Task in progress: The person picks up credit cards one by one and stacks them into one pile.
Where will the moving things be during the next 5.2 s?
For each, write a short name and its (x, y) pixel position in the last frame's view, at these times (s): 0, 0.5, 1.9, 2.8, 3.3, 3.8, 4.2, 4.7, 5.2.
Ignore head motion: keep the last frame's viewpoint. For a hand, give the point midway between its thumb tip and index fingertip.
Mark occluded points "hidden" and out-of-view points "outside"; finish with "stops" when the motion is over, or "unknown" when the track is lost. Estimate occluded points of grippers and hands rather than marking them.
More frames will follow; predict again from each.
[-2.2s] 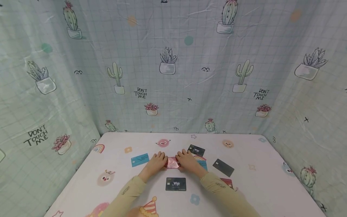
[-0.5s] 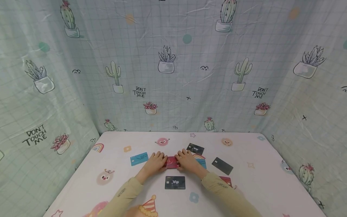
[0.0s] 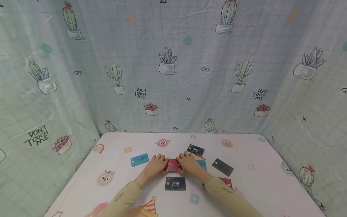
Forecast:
red VIP card: (173, 165) (174, 168) (178, 176) (176, 182) stops
left hand: (167, 166) (168, 169) (170, 179) (170, 185) stops
right hand: (176, 166) (177, 169) (182, 178) (182, 183) (181, 185) stops

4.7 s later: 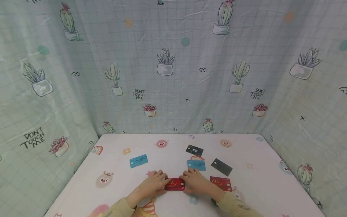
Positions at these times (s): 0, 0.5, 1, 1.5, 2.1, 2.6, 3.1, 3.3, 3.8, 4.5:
left hand: (168, 187) (168, 187) (168, 187) (168, 187) (169, 187) (172, 188) (178, 191) (180, 192) (187, 193) (199, 190)
right hand: (180, 186) (180, 186) (180, 186) (180, 186) (182, 185) (188, 187) (195, 189) (197, 190) (203, 190) (214, 191)

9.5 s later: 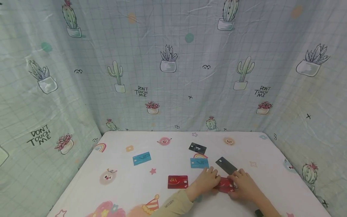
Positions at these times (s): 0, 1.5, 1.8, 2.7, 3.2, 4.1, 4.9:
red VIP card: (226, 185) (214, 185) (210, 185) (197, 184) (191, 183) (183, 183) (178, 182)
left hand: (218, 186) (206, 188) (203, 187) (190, 185) (185, 184) (176, 184) (170, 182)
right hand: (228, 187) (214, 187) (211, 186) (202, 185) (197, 186) (189, 186) (183, 184)

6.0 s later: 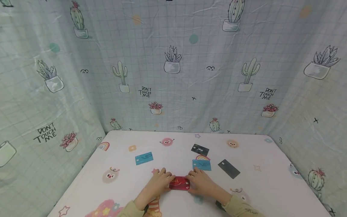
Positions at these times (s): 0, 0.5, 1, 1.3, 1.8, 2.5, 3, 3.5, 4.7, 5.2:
left hand: (172, 185) (172, 185) (172, 185) (172, 184) (172, 184) (172, 185) (178, 183) (184, 180) (198, 170) (201, 167)
right hand: (185, 186) (185, 186) (185, 186) (185, 186) (185, 185) (188, 186) (193, 185) (199, 183) (209, 171) (210, 167)

